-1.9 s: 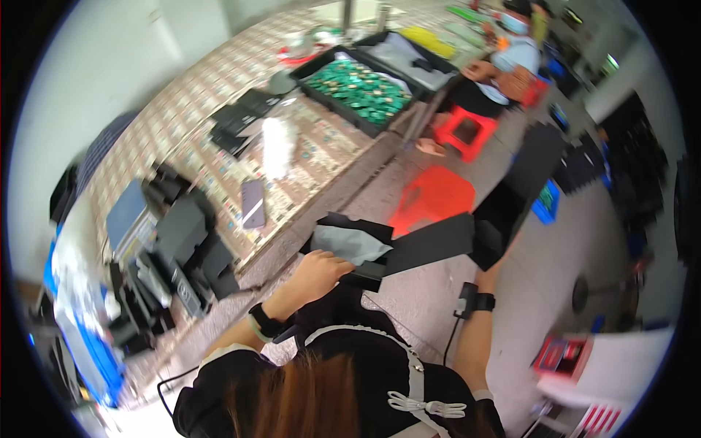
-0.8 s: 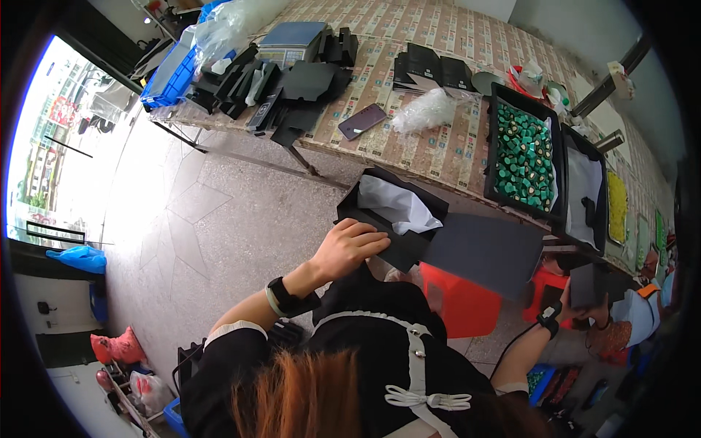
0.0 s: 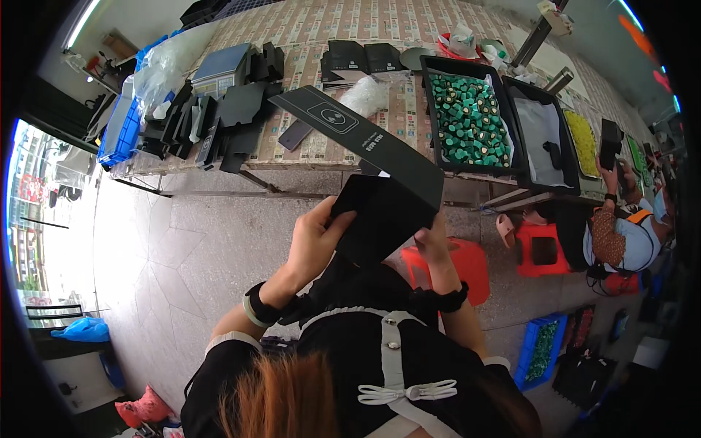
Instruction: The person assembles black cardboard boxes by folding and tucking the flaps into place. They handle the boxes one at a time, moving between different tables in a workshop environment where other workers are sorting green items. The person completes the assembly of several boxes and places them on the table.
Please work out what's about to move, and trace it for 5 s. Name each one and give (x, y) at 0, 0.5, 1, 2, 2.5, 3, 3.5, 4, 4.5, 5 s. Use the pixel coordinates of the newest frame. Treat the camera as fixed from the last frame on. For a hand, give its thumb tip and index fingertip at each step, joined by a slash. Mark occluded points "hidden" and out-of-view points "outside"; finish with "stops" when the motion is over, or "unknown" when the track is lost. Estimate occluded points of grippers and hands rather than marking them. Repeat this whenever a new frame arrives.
open black cardboard box: (383, 208) (405, 238) (384, 215) (287, 54) (323, 85) (354, 124) (376, 136) (367, 129) stops
black box insert with white wrapping: (364, 204) (395, 216) (386, 190) (237, 70) (187, 96) (182, 98) stops
foldable black cardboard box with logo: (240, 105) (240, 105) (240, 105) (240, 105) (240, 105) (240, 105) (244, 112) (242, 105) (235, 87) (247, 106)
left hand: (355, 216)/(355, 207) (404, 241)/(404, 211) (384, 229)/(389, 196) (228, 76)/(233, 76) (188, 100)/(184, 97) (249, 122)/(252, 121) (232, 113)/(226, 101) (239, 96)/(247, 83) (232, 96)/(238, 87) (234, 122)/(242, 115)
right hand: (412, 234)/(423, 181) (435, 229)/(406, 230) (421, 218)/(410, 208) (380, 91)/(369, 89) (382, 128)/(373, 121) (403, 172)/(397, 164) (415, 173)/(409, 172) (420, 171)/(422, 181) (258, 85)/(268, 82) (268, 105)/(274, 102)

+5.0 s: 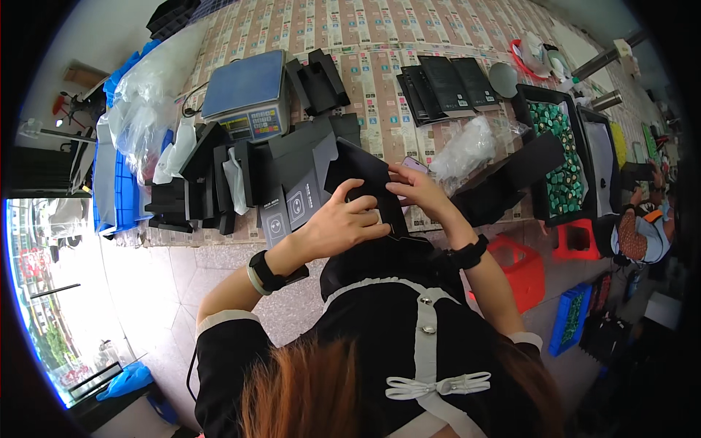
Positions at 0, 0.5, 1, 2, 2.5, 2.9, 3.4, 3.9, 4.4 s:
foldable black cardboard box with logo: (359, 184) (357, 183) (363, 194) (362, 212) (365, 213) (363, 215) (366, 211) (368, 213) (368, 218)
left hand: (370, 231)/(385, 222) (332, 210)/(336, 189) (341, 199)/(336, 189) (351, 221)/(326, 186) (351, 216)/(348, 195) (352, 208)/(349, 194) (347, 209)/(351, 180) (366, 218)/(390, 186) (354, 215)/(389, 194)
right hand: (392, 181)/(387, 166) (389, 160)/(387, 153) (384, 186)/(383, 168) (373, 214)/(369, 193) (369, 216)/(369, 197) (368, 209)/(371, 199) (382, 192)/(383, 181) (387, 224)/(392, 185) (390, 196)/(389, 191)

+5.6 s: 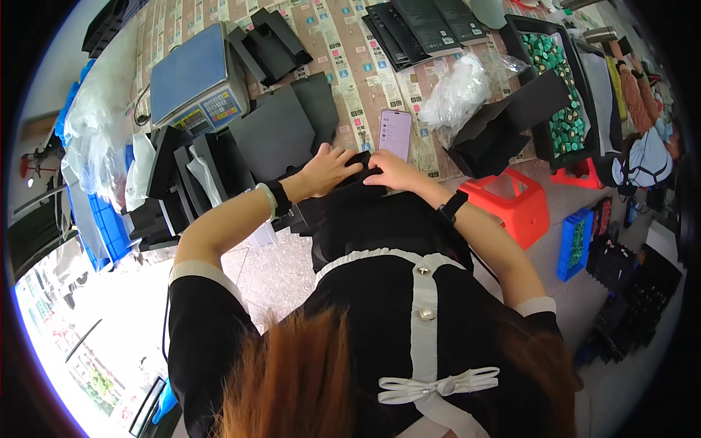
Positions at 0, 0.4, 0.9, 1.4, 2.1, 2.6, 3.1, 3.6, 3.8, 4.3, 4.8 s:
foldable black cardboard box with logo: (345, 183) (345, 184) (341, 185) (328, 151) (335, 157) (334, 155) (331, 159) (332, 163) (333, 158) (325, 158) (321, 160)
left hand: (333, 184)/(356, 167) (345, 180)/(359, 151) (336, 191)/(340, 155) (324, 150)/(311, 109) (328, 155)/(328, 113) (327, 156)/(336, 125) (332, 162)/(334, 157) (331, 169)/(334, 161) (338, 169)/(340, 157) (323, 175)/(306, 141) (318, 173)/(301, 148)
right hand: (367, 182)/(372, 169) (369, 179)/(372, 161) (365, 184)/(364, 148) (344, 141)/(358, 112) (351, 145)/(358, 126) (356, 145)/(367, 122) (353, 143)/(362, 116) (348, 143)/(354, 117) (351, 139)/(356, 118) (334, 141)/(350, 121) (332, 147)/(346, 122)

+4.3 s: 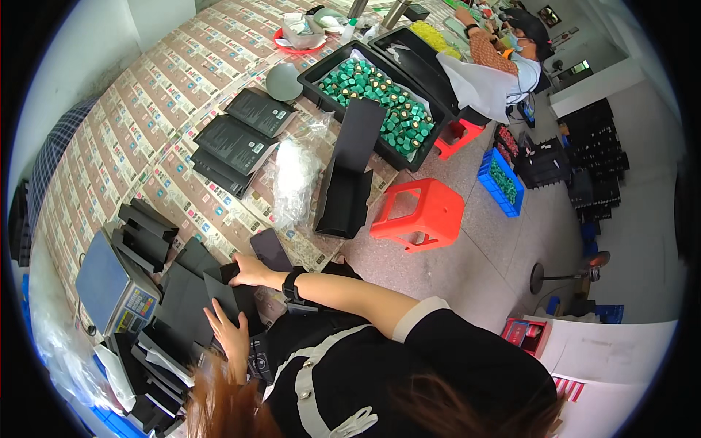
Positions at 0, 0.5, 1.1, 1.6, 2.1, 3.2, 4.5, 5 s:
left hand: (241, 315)/(212, 298) (238, 314)/(213, 304) (246, 312)/(215, 299) (234, 308)/(207, 300) (227, 306)/(212, 298) (222, 304)/(212, 297) stops
right hand: (232, 284)/(235, 259) (234, 289)/(231, 262) (237, 282)/(234, 250) (237, 277)/(229, 259) (240, 277)/(232, 260) (241, 275)/(231, 259) (235, 271)/(239, 263) (228, 269)/(235, 267)

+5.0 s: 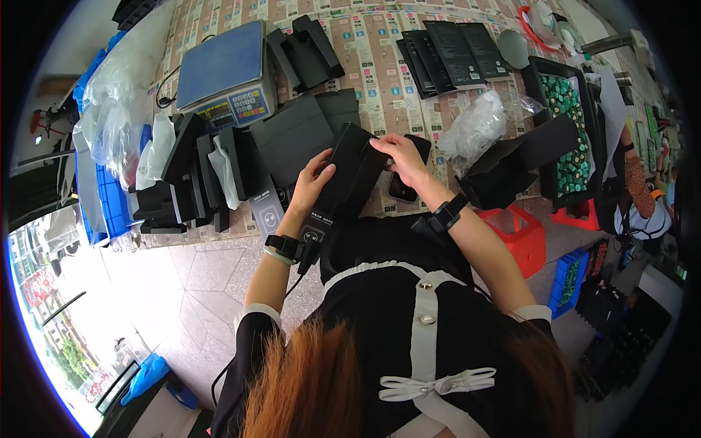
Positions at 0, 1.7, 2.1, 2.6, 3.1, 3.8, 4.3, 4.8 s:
foldable black cardboard box with logo: (349, 173) (344, 177) (340, 174) (339, 171) (339, 174) (339, 186) (346, 185) (346, 186)
left hand: (333, 166)/(331, 150) (351, 132)/(350, 125) (352, 189)/(347, 178) (330, 181)/(332, 169) (337, 184)/(337, 171) (315, 193)/(309, 179) (343, 197)/(334, 160) (344, 184)/(342, 156)
right hand: (373, 141)/(377, 145) (374, 161)/(370, 148) (373, 160)/(366, 136) (376, 156)/(369, 138) (378, 158)/(365, 143) (372, 186)/(366, 163) (371, 198)/(369, 166) (371, 199)/(369, 168)

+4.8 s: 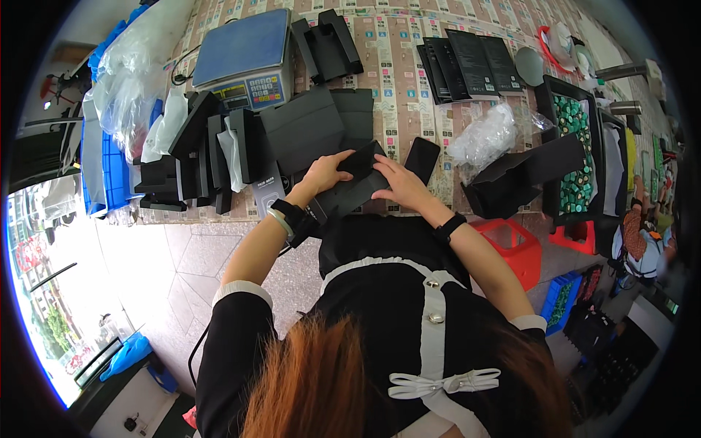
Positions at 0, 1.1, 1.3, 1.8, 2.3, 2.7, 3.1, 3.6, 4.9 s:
foldable black cardboard box with logo: (353, 181) (354, 182) (353, 184) (352, 184) (352, 185) (353, 183) (355, 175) (409, 175) (429, 154)
left hand: (351, 178)/(352, 151) (323, 182)/(316, 163) (331, 204)/(309, 172) (321, 186)/(317, 179) (325, 191)/(307, 180) (324, 191)/(304, 173) (320, 181)/(305, 166) (271, 204)/(307, 182) (400, 175)/(402, 147)
right hand: (376, 196)/(377, 166) (384, 178)/(394, 150) (381, 180)/(391, 152) (373, 163)/(386, 144) (372, 162)/(388, 145) (378, 157)/(390, 146) (390, 154)/(389, 149) (471, 161)/(455, 132) (478, 169)/(467, 182)

